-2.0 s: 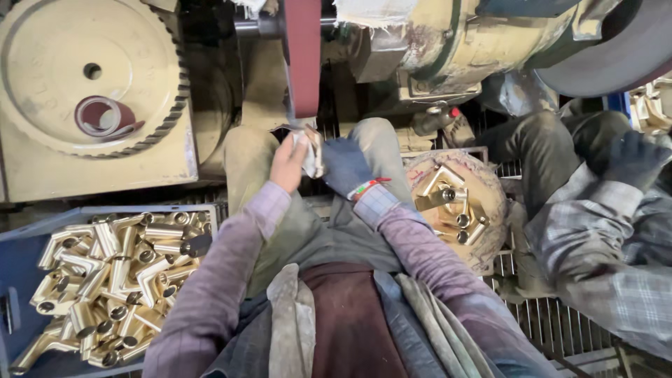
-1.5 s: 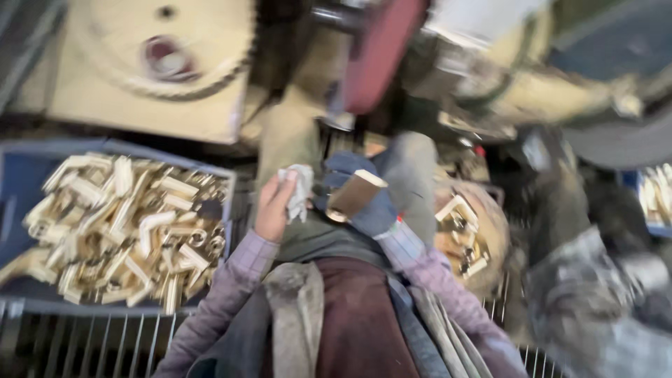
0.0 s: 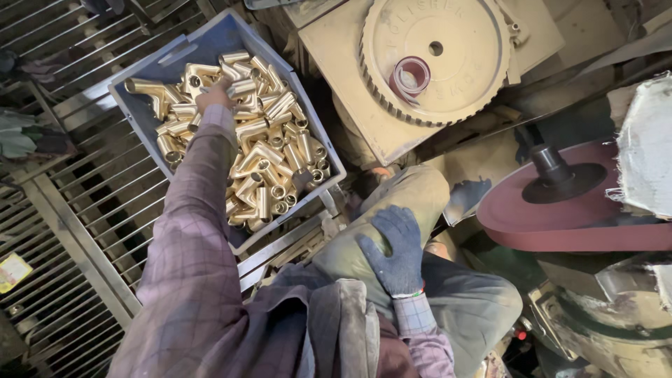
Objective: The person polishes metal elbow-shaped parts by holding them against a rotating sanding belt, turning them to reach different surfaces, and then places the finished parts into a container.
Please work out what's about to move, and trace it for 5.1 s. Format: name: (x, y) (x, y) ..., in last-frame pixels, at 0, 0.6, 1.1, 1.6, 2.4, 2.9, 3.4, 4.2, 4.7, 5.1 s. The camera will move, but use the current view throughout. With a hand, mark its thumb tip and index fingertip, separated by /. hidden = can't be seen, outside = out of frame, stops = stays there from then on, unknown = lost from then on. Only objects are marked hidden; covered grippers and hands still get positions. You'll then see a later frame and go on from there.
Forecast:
brass elbow part: (227, 69) (240, 39) stops
brass elbow part: hidden hidden hidden hidden outside outside outside (526, 340) (536, 260) (534, 250)
small grey-white rag: hidden (249, 92) (336, 192) (355, 194) hidden hidden (400, 189) (492, 305) (488, 236) (493, 232)
left hand: (226, 78)/(214, 91) (247, 82)/(250, 82) (345, 183)/(345, 181) (355, 174)/(360, 175) (399, 211)/(401, 210) (389, 199)/(389, 199) (416, 176)/(413, 181) (515, 297)/(533, 312) (502, 226)/(511, 238) (505, 222)/(513, 230)
right hand: (360, 240)/(372, 221) (358, 244)/(369, 225) (361, 240)/(374, 222) (459, 309)/(476, 297) outside outside outside (495, 346)/(515, 332) (529, 274)/(528, 265) (530, 263)/(532, 254)

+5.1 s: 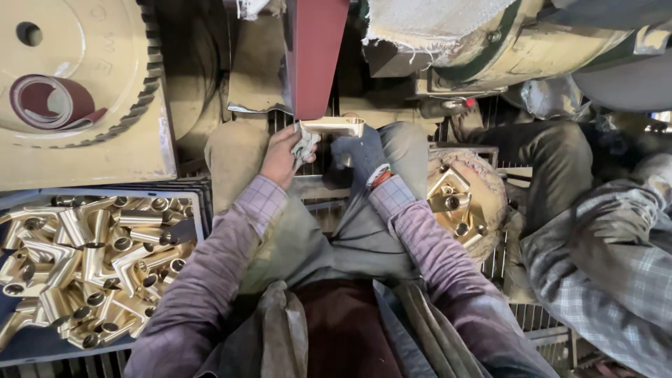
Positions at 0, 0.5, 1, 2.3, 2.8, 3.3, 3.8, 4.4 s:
brass elbow part: (334, 127) (331, 126) (333, 124) (328, 129) (320, 134) (314, 133) (311, 135) (308, 135)
small grey-white rag: (304, 146) (303, 144) (303, 144) (297, 148) (291, 152) (286, 150) (282, 153) (279, 156)
left hand: (301, 130)/(313, 126) (297, 131)/(309, 129) (297, 130)/(308, 128) (291, 136)/(303, 133) (287, 140)/(298, 136) (282, 139)/(293, 136) (276, 140)/(288, 137) (274, 145)/(285, 139)
right hand: (338, 144)/(335, 133) (334, 142)/(337, 131) (335, 142)/(335, 139) (332, 148)/(327, 133) (326, 148)/(322, 140) (324, 147)/(324, 149) (319, 152)/(317, 153) (315, 153)/(316, 156)

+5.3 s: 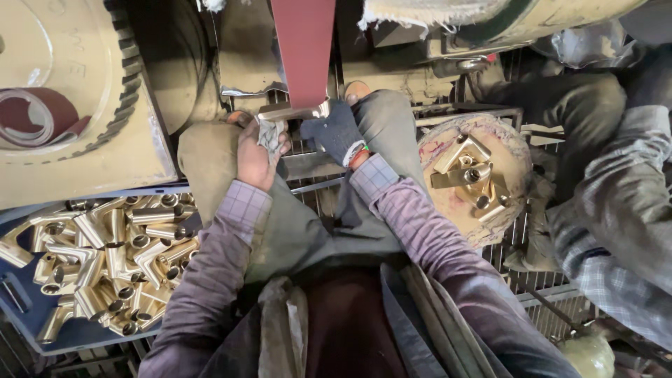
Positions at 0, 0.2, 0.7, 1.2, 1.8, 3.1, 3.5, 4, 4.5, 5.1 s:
brass elbow part: (298, 111) (301, 114) (324, 209) (343, 174) (327, 104) (315, 102) (307, 103) (304, 104) (302, 104) (311, 103)
small grey-white rag: (270, 135) (273, 136) (295, 194) (299, 199) (297, 128) (286, 124) (277, 125) (274, 126) (274, 125) (282, 124)
left hand: (264, 124)/(274, 117) (263, 121)/(278, 120) (294, 177)/(314, 164) (297, 182)/(315, 167) (291, 112)/(306, 106) (285, 115)/(293, 109) (278, 115)/(287, 110) (275, 115)/(285, 110) (273, 115)/(284, 111) (282, 110)/(293, 110)
right hand: (303, 127)/(306, 125) (306, 134)/(306, 127) (313, 256)/(312, 207) (341, 195)/(347, 169) (331, 124)/(331, 114) (318, 120)/(323, 106) (318, 123)/(317, 127) (315, 123)/(318, 121) (312, 120)/(316, 114) (320, 120)/(325, 112)

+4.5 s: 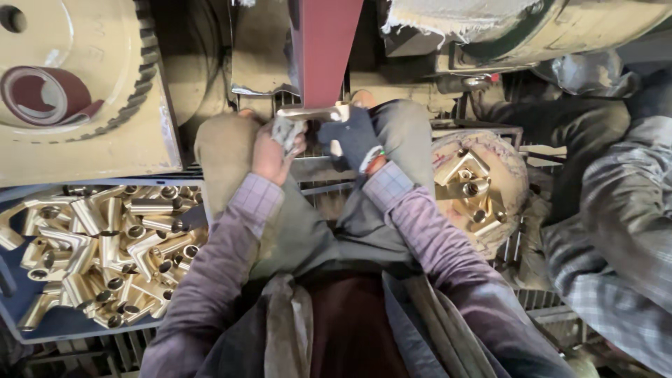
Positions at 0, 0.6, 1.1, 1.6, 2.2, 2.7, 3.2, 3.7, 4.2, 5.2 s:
brass elbow part: (316, 113) (325, 113) (339, 113) (336, 115) (344, 210) (344, 174) (324, 124) (320, 122) (321, 125) (316, 128)
small grey-white rag: (287, 132) (294, 131) (309, 131) (305, 132) (318, 183) (319, 176) (306, 119) (301, 119) (302, 122) (294, 122)
left hand: (287, 122)/(298, 119) (296, 118)/(307, 119) (307, 118)/(318, 120) (302, 117)/(317, 119) (309, 166)/(326, 157) (319, 159)/(331, 151) (309, 112)/(321, 109) (313, 126)/(309, 121) (307, 121)/(318, 112) (295, 118)/(306, 109)
right hand: (325, 129)/(330, 124) (333, 130)/(338, 123) (342, 127)/(347, 123) (338, 131)/(341, 126) (330, 257)/(333, 228) (326, 224)/(327, 198) (309, 153)/(308, 147) (309, 135)/(310, 136) (308, 154)/(309, 149) (302, 156)/(305, 153)

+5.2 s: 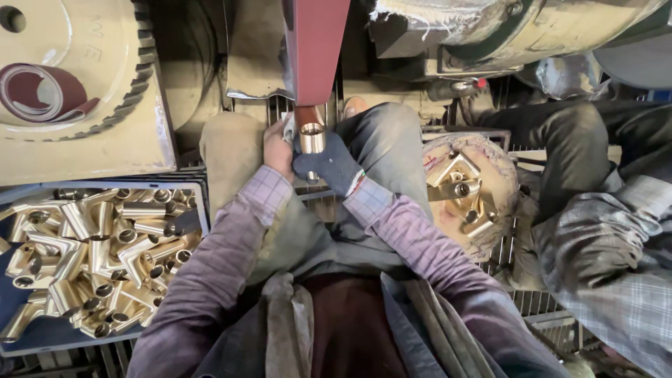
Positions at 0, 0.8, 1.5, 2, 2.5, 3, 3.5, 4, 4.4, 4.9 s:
brass elbow part: (311, 132) (309, 134) (311, 133) (311, 131) (316, 146) (339, 185) (337, 178) (337, 153) (327, 117) (321, 113)
small grey-white rag: (289, 127) (289, 128) (290, 122) (290, 121) (292, 145) (313, 188) (312, 171) (311, 156) (303, 111) (299, 108)
left hand: (290, 123)/(301, 114) (291, 130)/(300, 122) (291, 126)/(301, 119) (296, 124)/(303, 120) (291, 126)/(304, 123) (315, 170)/(325, 158) (313, 154)/(323, 145) (309, 140)/(321, 137) (305, 102)/(315, 103) (303, 111)/(309, 113)
right hand: (297, 161)/(300, 157) (296, 160)/(300, 156) (298, 157)/(300, 154) (299, 145)/(300, 146) (305, 183)/(306, 175) (330, 229)/(327, 191) (328, 229)/(328, 197) (322, 209)/(321, 188) (312, 148)/(309, 145) (314, 144)/(308, 142)

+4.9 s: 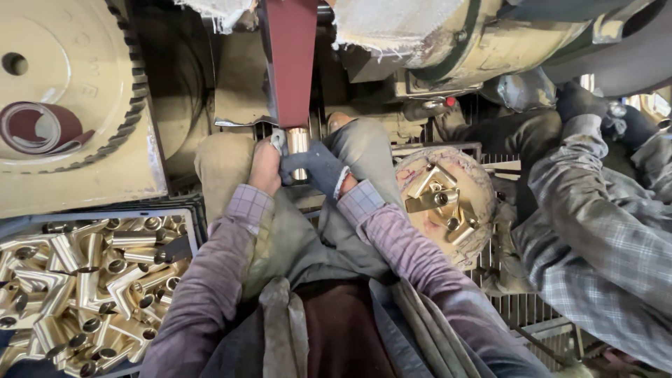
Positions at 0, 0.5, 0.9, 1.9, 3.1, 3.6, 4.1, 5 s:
brass elbow part: (298, 144) (317, 195) (323, 208) (296, 151) (313, 212) (256, 249) (131, 309) (118, 318)
small grey-white rag: (278, 141) (296, 200) (290, 205) hidden (273, 222) (244, 307) (215, 294) (180, 279)
left hand: (282, 143)/(288, 144) (296, 189)/(306, 182) (286, 199)/(296, 188) (285, 129)/(293, 126) (268, 216)/(270, 199) (225, 276)/(250, 267) (119, 323)/(129, 320) (165, 270)/(171, 268)
right hand: (293, 172)/(287, 171) (316, 246)/(309, 217) (315, 247)/(315, 218) (307, 178)/(306, 166) (302, 225)/(295, 208) (231, 328)/(204, 284) (207, 323)/(193, 305) (209, 320)/(194, 301)

